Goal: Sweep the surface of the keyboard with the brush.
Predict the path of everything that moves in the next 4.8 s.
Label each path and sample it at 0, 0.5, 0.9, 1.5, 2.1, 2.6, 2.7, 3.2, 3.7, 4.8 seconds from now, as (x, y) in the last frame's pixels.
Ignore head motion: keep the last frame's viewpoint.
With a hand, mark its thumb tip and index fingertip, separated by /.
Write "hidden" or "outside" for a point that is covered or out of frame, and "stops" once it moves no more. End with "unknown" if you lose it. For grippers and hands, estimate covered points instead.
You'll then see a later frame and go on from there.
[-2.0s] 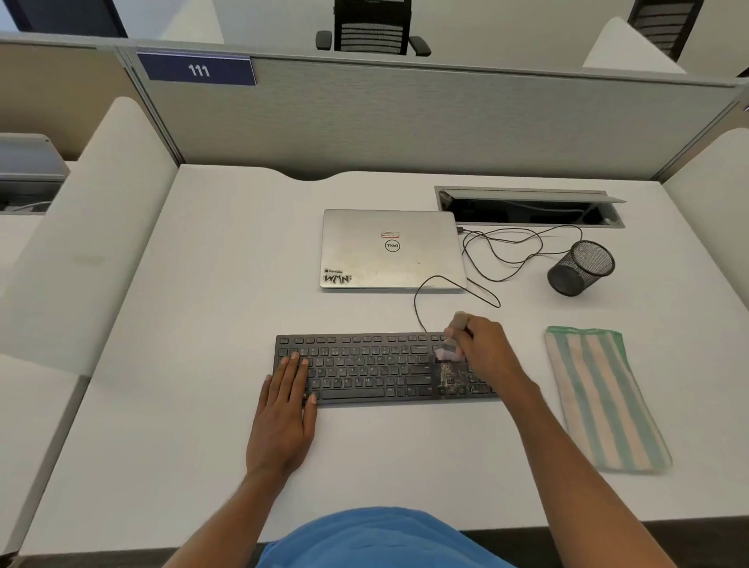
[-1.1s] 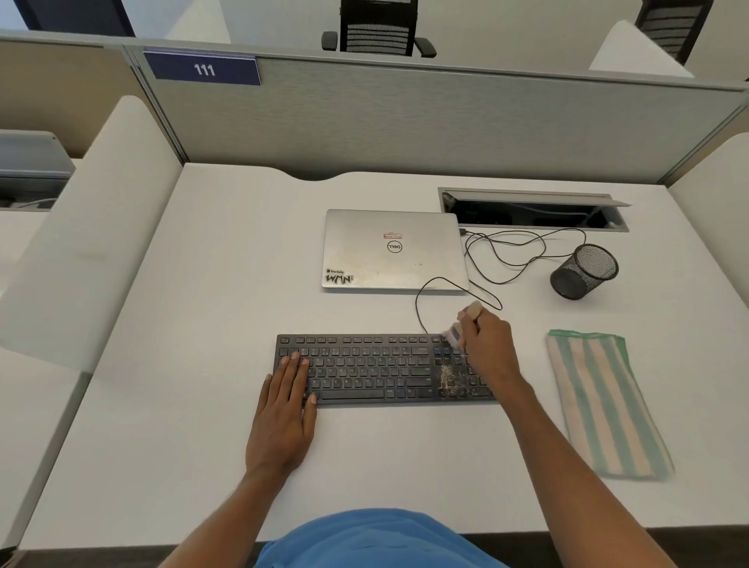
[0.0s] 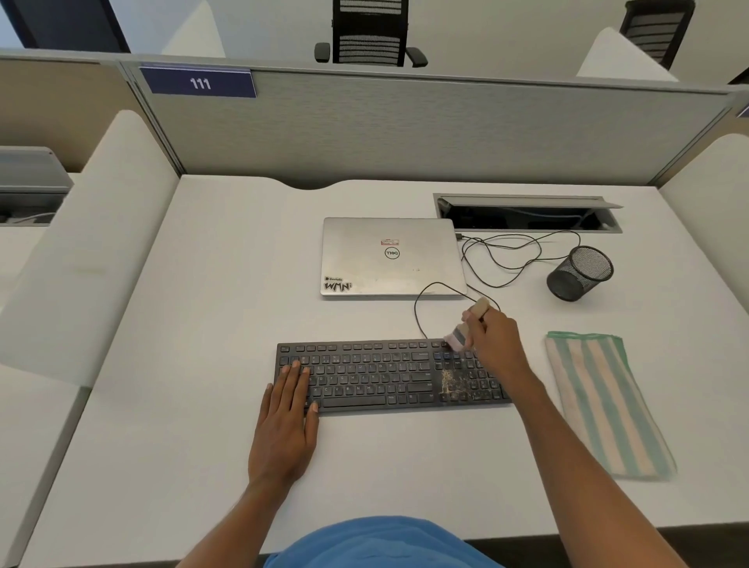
small brush with wooden handle: (467, 326) (457, 314) (463, 324) (474, 352) (477, 355) (461, 354) (463, 349) (466, 362) (447, 347) (440, 357)
right hand: (469, 316)/(464, 327) (461, 304)/(454, 312) (466, 318)/(463, 325) (480, 334)/(480, 357) (481, 335)/(483, 361) (467, 338)/(472, 365) (467, 331)/(470, 357) (469, 346)/(472, 364) (453, 341)/(449, 350) (449, 353)/(445, 361)

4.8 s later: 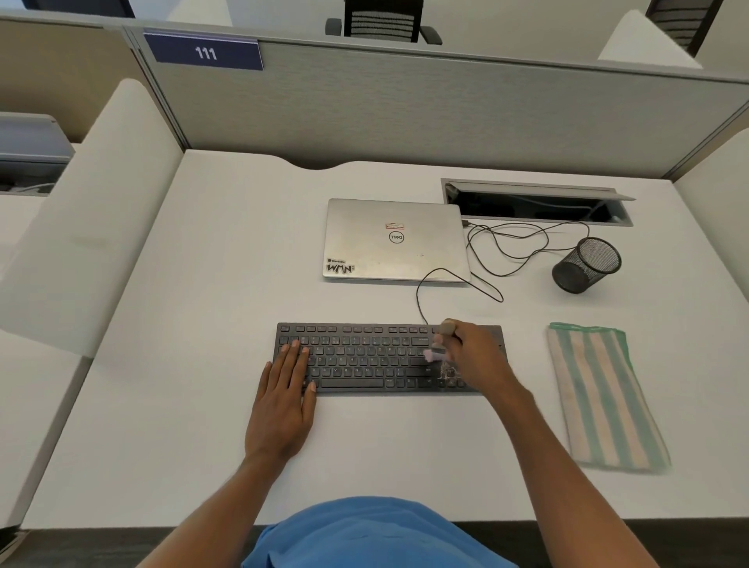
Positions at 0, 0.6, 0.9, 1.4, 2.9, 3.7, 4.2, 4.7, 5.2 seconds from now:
small brush with wooden handle: (440, 342) (453, 348) (460, 329) (454, 346) (441, 363) (456, 355) (467, 365) (463, 383) (468, 368)
right hand: (449, 339)/(445, 347) (463, 340)/(456, 347) (469, 315)/(469, 332) (461, 324)/(459, 352) (450, 357)/(443, 367) (460, 342)/(460, 365) (471, 354)/(466, 378) (464, 382)/(452, 388) (471, 364)/(458, 373)

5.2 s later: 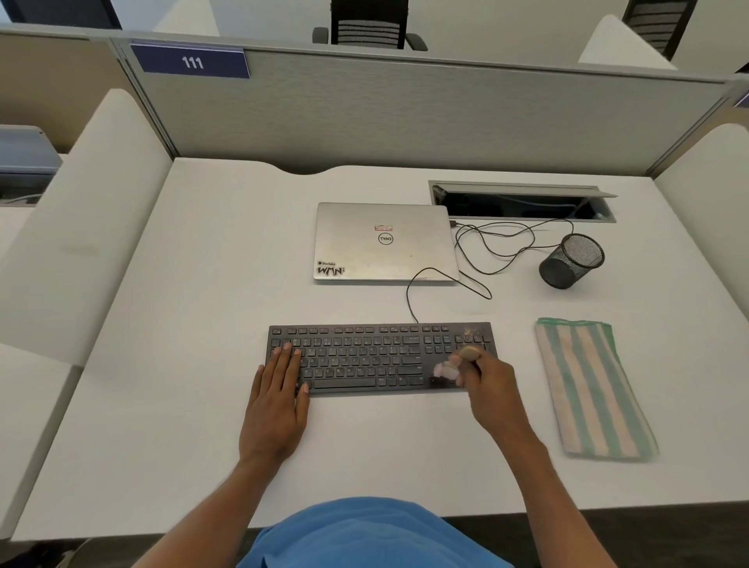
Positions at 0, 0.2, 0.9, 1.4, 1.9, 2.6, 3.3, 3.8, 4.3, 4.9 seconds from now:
small brush with wooden handle: (458, 363) (424, 364) (462, 356) (433, 343) (427, 339) (455, 350) (467, 363) (458, 377) (454, 380) (459, 395)
right hand: (460, 360)/(448, 369) (437, 357)/(426, 368) (470, 351)/(463, 359) (444, 335)/(446, 348) (436, 335)/(432, 345) (462, 340)/(465, 355) (473, 350)/(471, 375) (462, 361)/(459, 384) (457, 369)/(454, 390) (460, 385)/(455, 402)

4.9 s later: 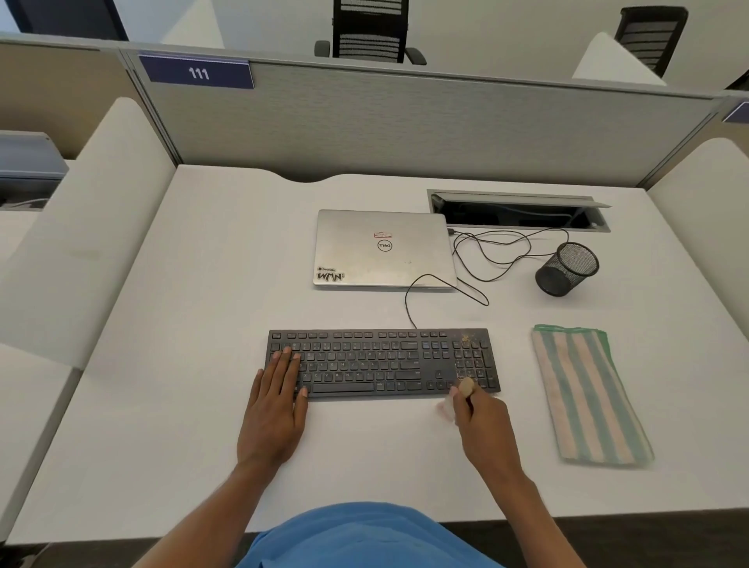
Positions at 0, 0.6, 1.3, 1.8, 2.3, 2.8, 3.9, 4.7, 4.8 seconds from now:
small brush with wooden handle: (456, 398) (475, 383) (472, 357) (471, 337) (468, 372) (455, 369) (452, 368) (455, 358) (435, 359)
right hand: (457, 388)/(452, 405) (483, 381)/(470, 388) (478, 346)/(475, 367) (477, 322)/(473, 341) (473, 362)/(473, 386) (460, 356)/(455, 376) (458, 360)/(451, 379) (454, 349)/(441, 351) (441, 352)/(431, 359)

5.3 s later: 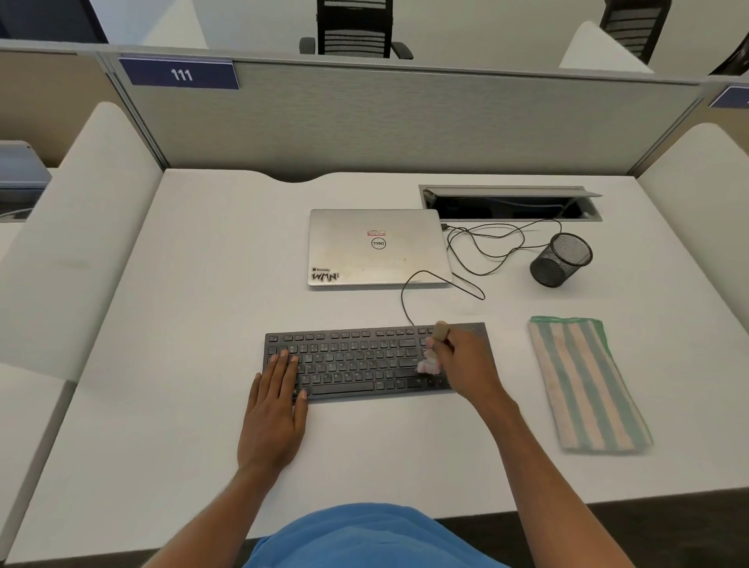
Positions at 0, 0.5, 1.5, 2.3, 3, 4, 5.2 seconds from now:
small brush with wooden handle: (433, 350) (429, 336) (470, 376) (464, 356) (446, 353) (455, 345) (456, 305)
left hand: (299, 392)/(290, 359) (299, 392)/(290, 359) (297, 393)/(289, 360) (296, 393)/(288, 360) (294, 394)/(288, 360) (365, 371)/(358, 340) (370, 370)/(359, 339)
right hand: (439, 345)/(442, 359) (436, 330)/(430, 348) (477, 372)/(464, 385) (470, 345)/(463, 361) (454, 343)/(446, 358) (464, 334)/(462, 350) (463, 296)/(463, 308)

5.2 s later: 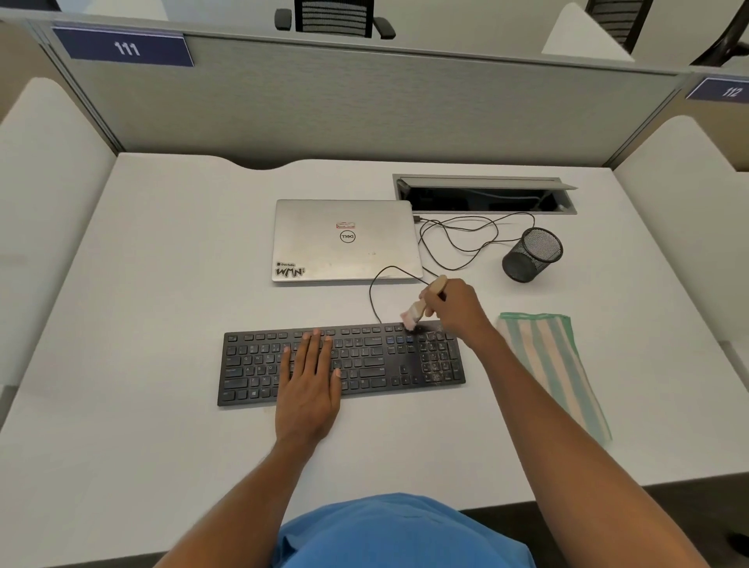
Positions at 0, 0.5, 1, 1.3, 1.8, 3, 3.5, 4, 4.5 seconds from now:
small brush with wooden handle: (423, 303) (428, 302) (457, 300) (465, 306) (472, 308) (476, 311) (434, 313) (433, 311) (471, 320)
right hand: (429, 294)/(430, 306) (434, 292)/(434, 305) (461, 290)/(458, 305) (472, 296)/(471, 309) (478, 298)/(482, 306) (475, 300)/(470, 308) (433, 301)/(437, 309) (444, 299)/(439, 306) (478, 312)/(473, 326)

